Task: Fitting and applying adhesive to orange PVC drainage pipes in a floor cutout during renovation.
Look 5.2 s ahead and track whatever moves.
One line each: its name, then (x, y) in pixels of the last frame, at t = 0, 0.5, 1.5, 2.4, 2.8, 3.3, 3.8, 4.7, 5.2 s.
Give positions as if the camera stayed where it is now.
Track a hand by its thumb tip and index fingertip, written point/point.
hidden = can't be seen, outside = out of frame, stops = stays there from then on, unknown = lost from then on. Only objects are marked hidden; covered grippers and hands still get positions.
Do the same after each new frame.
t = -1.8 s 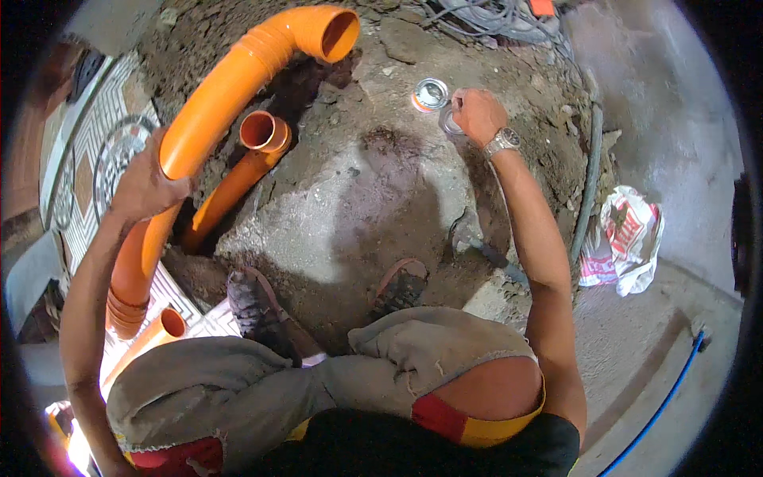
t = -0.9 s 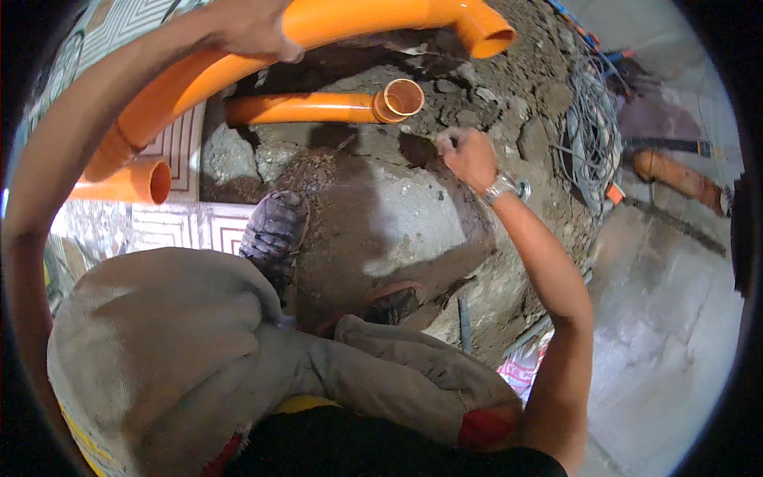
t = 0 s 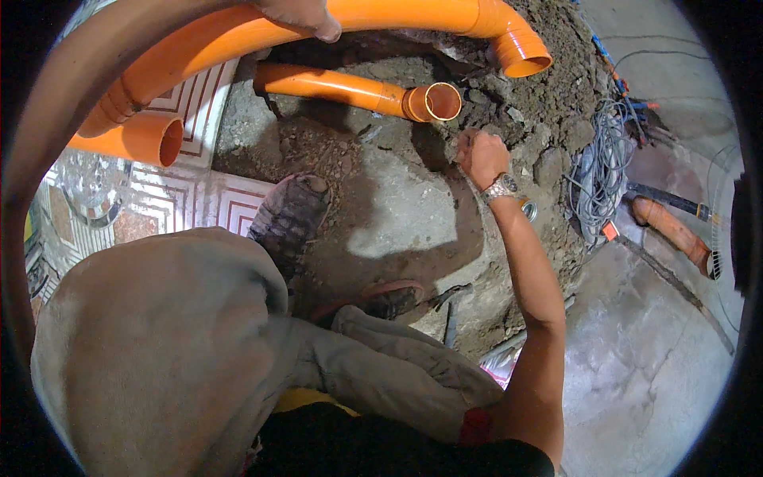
long orange PVC pipe with elbow fittings: (280, 24) (278, 17) (281, 17) (301, 11) (330, 1) outside outside (322, 1) outside
small thin adhesive applicator: hidden hidden hidden hidden (470, 92) (502, 163) (520, 219) (474, 121) (454, 78)
left hand: (333, 25)/outside (319, 28)/outside (329, 35)/outside (328, 36)/outside (314, 25)/outside (301, 12)/outside (304, 9)/outside (310, 24)/outside (302, 23)/outside
right hand: (459, 149)/(465, 144) (488, 114)/(490, 115) (421, 128)/(430, 129) (469, 142)/(459, 143) (476, 100)/(472, 112) (544, 168)/(544, 169) (530, 225)/(530, 224) (482, 123)/(480, 129) (462, 84)/(463, 95)

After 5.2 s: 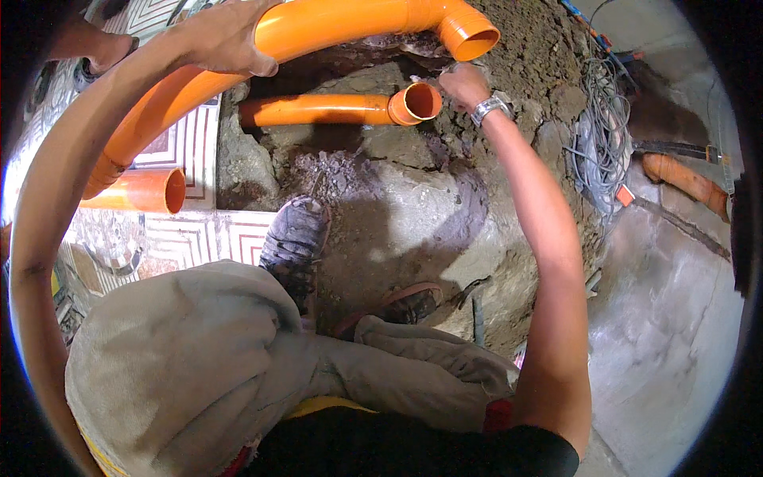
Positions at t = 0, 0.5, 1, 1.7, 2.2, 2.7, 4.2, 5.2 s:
long orange PVC pipe with elbow fittings: (262, 38) (262, 38) (275, 36) (261, 36) (291, 20) (409, 0) (569, 208) (522, 204)
small thin adhesive applicator: (432, 75) (419, 123) hidden hidden hidden hidden hidden hidden
left hand: (263, 61)/(281, 10) (264, 57)/(285, 9) (274, 59)/(294, 15) (261, 60)/(279, 15) (278, 37)/outside (408, 34)/outside outside (420, 97)/(455, 71)
right hand: (440, 79)/(444, 90) (419, 138)/(427, 140) (468, 125)/(470, 129) (412, 112)/(422, 111) (555, 214)/(558, 216) (530, 215)/(533, 217) (550, 264)/(586, 241) (524, 241)/(553, 216)

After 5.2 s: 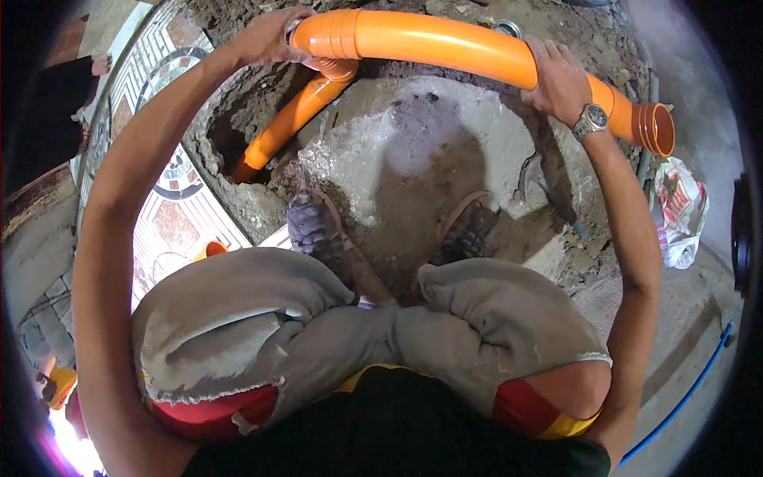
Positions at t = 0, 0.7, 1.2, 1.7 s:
long orange PVC pipe with elbow fittings: (483, 52) (478, 64) (476, 79) (472, 87)
left hand: (308, 59)/(316, 16) (322, 51)/(345, 12) (333, 49)/(346, 32) (331, 58)/(342, 38)
right hand: (531, 87)/(529, 39) (524, 99)/(520, 51) (515, 112)/(511, 67) (486, 110)/(485, 73)

